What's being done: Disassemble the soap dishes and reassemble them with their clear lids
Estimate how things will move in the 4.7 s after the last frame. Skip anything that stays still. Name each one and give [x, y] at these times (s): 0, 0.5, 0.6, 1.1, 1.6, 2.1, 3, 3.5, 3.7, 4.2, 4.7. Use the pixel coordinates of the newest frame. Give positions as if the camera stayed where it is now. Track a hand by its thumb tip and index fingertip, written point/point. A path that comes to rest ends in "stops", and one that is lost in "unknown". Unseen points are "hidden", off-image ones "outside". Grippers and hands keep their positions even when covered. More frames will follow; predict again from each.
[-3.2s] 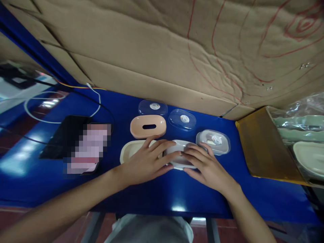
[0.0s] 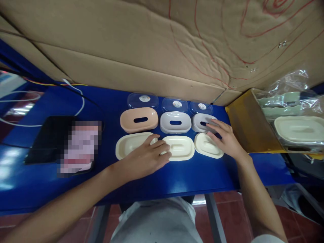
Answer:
peach slotted soap tray: [139, 119] [141, 119] [141, 119] [139, 118] [136, 143] [140, 148] [144, 149] [148, 146] stops
clear lid with sticker: [143, 101] [143, 101] [143, 101] [143, 101] [143, 101] [143, 101] [143, 101] [142, 104] [147, 118] [148, 141] [147, 142]
left hand: [166, 158]/[167, 158] [148, 127]/[143, 110] [147, 128]/[142, 110] [145, 127]/[138, 108] [141, 153]/[135, 133] [143, 159]/[140, 139] [147, 142]/[148, 121] [150, 115]/[144, 95] [152, 132]/[148, 107] [149, 154]/[153, 132] [149, 155]/[150, 133]
right hand: [208, 134]/[204, 125] [183, 137]/[176, 129] [184, 136]/[177, 130] [183, 139]/[178, 132] [178, 147]/[171, 142] [176, 151]/[168, 146] [164, 162]/[154, 152] [170, 160]/[159, 150] [174, 155]/[165, 143] [170, 156]/[159, 145] [169, 157]/[158, 145]

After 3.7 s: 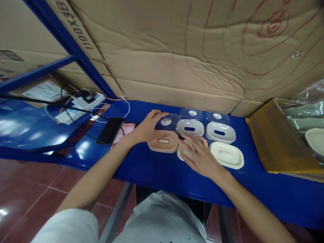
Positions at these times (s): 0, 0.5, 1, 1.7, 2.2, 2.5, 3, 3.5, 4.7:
peach slotted soap tray: [163, 141] [163, 142] [163, 142] [164, 142] [164, 142] [164, 142] [155, 125] stops
grey slotted soap tray: [190, 129] [190, 129] [190, 129] [190, 129] [190, 129] [190, 129] [190, 129] [190, 129] [183, 140]
cream soap dish base: [192, 151] [192, 151] [192, 151] [192, 151] [192, 151] [192, 151] [192, 151] [187, 149] [180, 146]
clear lid with sticker: [167, 122] [164, 140] [164, 140] [164, 141] [164, 141] [164, 141] [155, 123] stops
left hand: [168, 133]/[168, 113] [164, 151]/[169, 133] [164, 152]/[167, 133] [163, 154]/[168, 136] [163, 154]/[166, 134] [164, 155]/[165, 134] [162, 138]/[166, 125] [182, 165]/[185, 145] [174, 151]/[178, 130]
right hand: [184, 154]/[176, 140] [181, 155]/[172, 143] [180, 156]/[171, 142] [182, 154]/[170, 145] [181, 156]/[170, 145] [180, 157]/[170, 143] [194, 146]/[189, 134] [197, 140]/[195, 134] [194, 149]/[186, 145]

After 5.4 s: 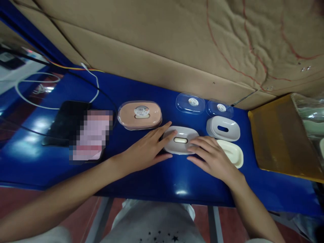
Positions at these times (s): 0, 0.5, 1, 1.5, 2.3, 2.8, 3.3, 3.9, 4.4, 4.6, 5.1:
peach slotted soap tray: [140, 116] [140, 116] [140, 116] [140, 116] [140, 116] [140, 116] [140, 116] [145, 114] [153, 99] stops
grey slotted soap tray: [181, 140] [181, 142] [180, 142] [179, 140] [179, 141] [181, 142] [181, 142] [185, 128] [188, 110] stops
cream soap dish base: [229, 153] [229, 153] [229, 153] [229, 153] [229, 153] [229, 153] [229, 153] [229, 153] [225, 152] [222, 152] [183, 147]
clear lid with sticker: [141, 113] [141, 113] [141, 113] [141, 113] [141, 113] [141, 113] [141, 113] [145, 110] [154, 96] stops
clear lid with sticker: [191, 104] [191, 106] [192, 113] [181, 137] [180, 139] [182, 140] [181, 140] [186, 125] [189, 107] stops
left hand: [171, 155]/[178, 133] [170, 154]/[177, 132] [170, 154]/[176, 130] [172, 151]/[173, 121] [171, 155]/[175, 129] [171, 155]/[177, 132] [171, 153]/[178, 133] [150, 123]/[151, 107] [164, 129]/[170, 115] [174, 144]/[182, 130] [170, 155]/[171, 146]
right hand: [191, 156]/[188, 149] [195, 123]/[194, 105] [194, 124]/[192, 109] [193, 152]/[185, 137] [189, 155]/[179, 142] [187, 158]/[179, 144] [184, 158]/[179, 141] [188, 140]/[183, 127] [216, 147]/[215, 137] [209, 163]/[207, 155] [216, 139]/[216, 125]

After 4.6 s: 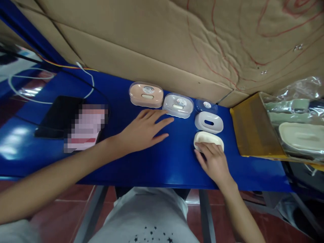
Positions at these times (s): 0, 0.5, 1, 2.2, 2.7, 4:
grey slotted soap tray: [209, 122] [207, 123] [196, 127] [175, 135] [175, 136] [174, 138]
cream soap dish base: [209, 143] [174, 140] [170, 132] hidden hidden hidden
clear lid with sticker: [206, 106] [206, 106] [206, 106] [206, 106] [206, 106] [177, 138]
left hand: [165, 134]/[172, 122] [162, 147]/[163, 138] [161, 143]/[166, 130] [163, 146]/[170, 133] [163, 145]/[169, 134] [169, 151]/[174, 126]
right hand: [197, 152]/[195, 145] [202, 131]/[202, 119] [190, 137]/[187, 129] [177, 151]/[169, 146] [194, 129]/[193, 118] [172, 154]/[173, 128]

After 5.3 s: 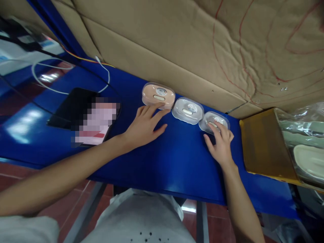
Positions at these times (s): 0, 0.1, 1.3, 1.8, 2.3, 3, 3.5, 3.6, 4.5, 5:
peach slotted soap tray: [158, 97] [158, 97] [161, 136] [164, 143] [163, 133] [151, 121] stops
grey slotted soap tray: [188, 111] [188, 111] [188, 111] [188, 111] [188, 111] [188, 112] [192, 127] [192, 127] [188, 134] [187, 136]
grey slotted soap tray: [214, 124] [216, 123] [222, 125] stops
cream soap dish base: hidden hidden hidden hidden [169, 158] [168, 152] [160, 152] [148, 148] stops
clear lid with sticker: [159, 94] [158, 93] [160, 103] stops
clear lid with sticker: [189, 109] [189, 109] [189, 109] [189, 109] [189, 109] [189, 109] [194, 120] [190, 113] [185, 109] [185, 109]
clear lid with sticker: [215, 122] [216, 121] [223, 122] stops
left hand: [164, 123]/[169, 112] [165, 116]/[169, 101] [163, 113]/[164, 100] [164, 156]/[167, 138] [166, 143]/[164, 132] [164, 152]/[169, 137] [170, 149]/[179, 137] [178, 149]/[188, 137] [188, 144]/[190, 141] [190, 145]/[191, 143]
right hand: [206, 135]/[207, 124] [208, 134]/[210, 124] [183, 154]/[180, 141] [181, 159]/[178, 144] [179, 162]/[175, 150] [189, 125]/[190, 107] [195, 125]/[193, 115] [192, 122]/[190, 112] [205, 135]/[189, 136] [194, 136]/[189, 140]

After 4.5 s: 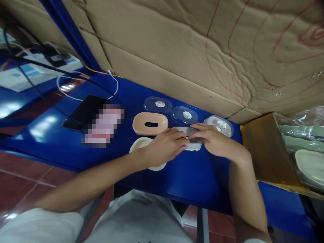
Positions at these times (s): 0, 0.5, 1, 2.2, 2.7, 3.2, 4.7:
grey slotted soap tray: [187, 138] [186, 140] [189, 134] [185, 131] stops
grey slotted soap tray: [219, 128] [219, 128] [219, 128] [216, 128] [221, 147] [221, 147] [222, 138]
clear lid with sticker: [220, 125] [220, 125] [220, 125] [217, 125] [213, 122] stops
left hand: [187, 147]/[189, 145] [188, 147]/[190, 146] [185, 156]/[193, 147] [181, 170]/[180, 165] [182, 172]/[182, 166] [182, 169]/[182, 164] [208, 188]/[217, 179]
right hand: [203, 139]/[188, 139] [193, 140]/[188, 143] [196, 144]/[192, 141] [216, 136]/[215, 116] unknown

